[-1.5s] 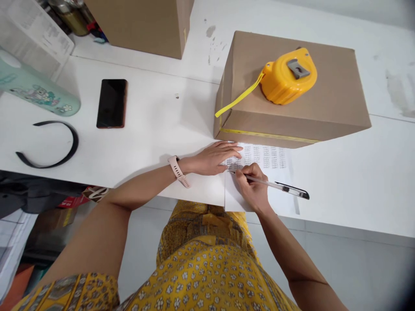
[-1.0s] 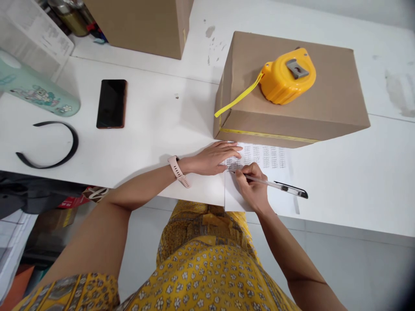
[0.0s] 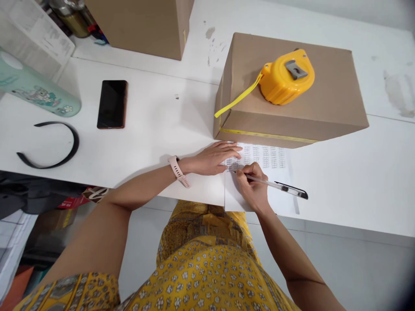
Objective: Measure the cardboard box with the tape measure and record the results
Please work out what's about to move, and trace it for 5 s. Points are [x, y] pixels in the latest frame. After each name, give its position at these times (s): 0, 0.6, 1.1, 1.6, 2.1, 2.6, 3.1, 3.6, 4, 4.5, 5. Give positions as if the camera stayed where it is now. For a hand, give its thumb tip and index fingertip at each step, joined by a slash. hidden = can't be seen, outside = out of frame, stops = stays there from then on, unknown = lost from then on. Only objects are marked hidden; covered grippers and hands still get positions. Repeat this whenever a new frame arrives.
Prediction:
yellow tape measure: [287, 78] [287, 78] [287, 78] [287, 78] [287, 78] [286, 69] [379, 39] [291, 20] [207, 54] [204, 48] [193, 56]
black and clear pen: [271, 183] [273, 183] [273, 183] [299, 176] [288, 169] stops
left hand: [222, 165]/[239, 161] [221, 164]/[239, 161] [222, 165]/[240, 161] [222, 165]/[238, 161] [238, 170]/[244, 171] [298, 94]/[295, 40] unknown
right hand: [238, 170]/[244, 177] [238, 170]/[245, 177] [239, 170]/[246, 177] [305, 162]/[297, 155] [312, 164]/[314, 150] [343, 170]/[345, 159] outside outside [359, 73]/[363, 83] [353, 75]/[350, 83] [345, 75]/[340, 95]

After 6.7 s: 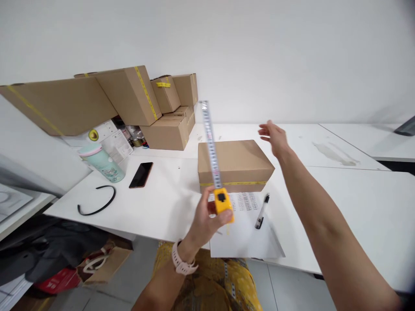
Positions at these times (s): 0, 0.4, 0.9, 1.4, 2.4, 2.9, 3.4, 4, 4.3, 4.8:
yellow tape measure: [222, 204] [195, 184] [202, 172] [235, 208] [237, 214] [237, 216] [238, 216] [235, 223] [229, 242] [231, 257]
cardboard box with yellow tape: [234, 165] [234, 165] [234, 153] [232, 151] [231, 151] [232, 152] [232, 152] [233, 153] [230, 161] [230, 169]
left hand: [233, 209]/[220, 190] [199, 182]/[196, 175] [209, 173]/[203, 162] [243, 208]/[236, 199] [246, 220]/[238, 206] [245, 222]/[238, 206] [245, 222]/[239, 207] [244, 239]/[237, 213] [236, 268]/[232, 230] [240, 289]/[238, 241]
right hand: [269, 120]/[259, 129] [269, 151]/[263, 150] [252, 128]/[249, 135] [249, 129]/[241, 122] [247, 132]/[237, 129] [246, 134]/[237, 129] [246, 134]/[237, 130] [247, 132]/[242, 127] [243, 145]/[245, 142] [303, 166]/[277, 159]

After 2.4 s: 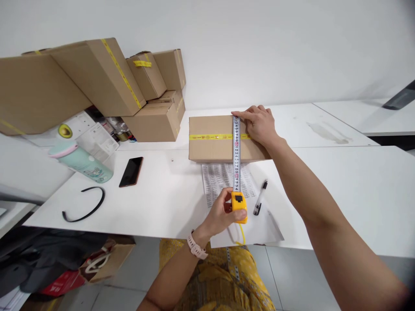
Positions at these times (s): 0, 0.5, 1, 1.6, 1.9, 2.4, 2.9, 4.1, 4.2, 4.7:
yellow tape measure: [239, 206] [238, 208] [240, 208] [237, 215] [232, 235] [236, 250] [221, 276] [182, 201] stops
cardboard box with yellow tape: [227, 139] [227, 140] [228, 140] [229, 141] [227, 150] [228, 158] stops
black and clear pen: [261, 198] [261, 198] [261, 198] [261, 198] [261, 198] [261, 198] [261, 198] [300, 217] [322, 235] [242, 214]
white paper sheet with writing: [240, 202] [240, 202] [240, 202] [240, 202] [240, 202] [240, 202] [240, 202] [240, 202] [233, 214] [236, 217]
left hand: [249, 212]/[239, 197] [248, 213]/[239, 197] [248, 214]/[239, 198] [248, 231]/[238, 204] [242, 261]/[234, 221] [247, 280]/[240, 232] [232, 309]/[236, 254] [220, 247]/[219, 217] [230, 264]/[227, 222] [223, 240]/[232, 227]
right hand: [244, 115]/[232, 114] [242, 118]/[232, 114] [242, 118]/[232, 114] [244, 116]/[237, 110] [240, 131]/[241, 127] [311, 149]/[280, 143] [344, 202]/[330, 216] [293, 209]/[286, 202] [306, 225]/[301, 215] [228, 207]/[224, 205]

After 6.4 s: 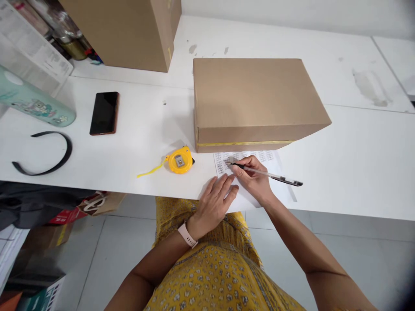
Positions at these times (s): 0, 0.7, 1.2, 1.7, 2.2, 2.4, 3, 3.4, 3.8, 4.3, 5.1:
right hand: [232, 167]/[237, 167] [232, 168]/[240, 173] stops

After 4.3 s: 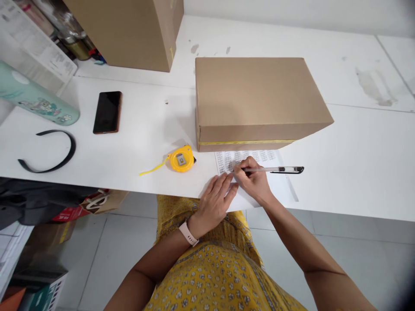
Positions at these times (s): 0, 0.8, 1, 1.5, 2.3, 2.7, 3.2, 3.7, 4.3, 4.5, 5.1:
yellow tape measure: [182, 159] [182, 159] [182, 159] [182, 159] [182, 159] [182, 159] [182, 159] [185, 158] [241, 155] [255, 145] [156, 85]
black and clear pen: [268, 169] [268, 170] [269, 169] [270, 169] [270, 168] [270, 167] [314, 184] [312, 176] stops
left hand: [227, 196]/[235, 184] [227, 195]/[235, 184] [226, 196]/[235, 185] [225, 196]/[235, 184] [226, 196]/[235, 185] [226, 196]/[235, 185] [223, 195]/[235, 184] [196, 178]/[194, 164] [289, 200]/[257, 152] [329, 184]/[281, 137] [158, 61]/[163, 75]
right hand: [235, 167]/[242, 172] [235, 166]/[242, 171] [235, 167]/[243, 172] [235, 166]/[244, 171] [237, 166]/[244, 170] [238, 166]/[245, 171] [289, 159]/[292, 159] [317, 165]/[315, 148] [328, 177]/[278, 166] [371, 171]/[297, 168] [334, 69]/[328, 90]

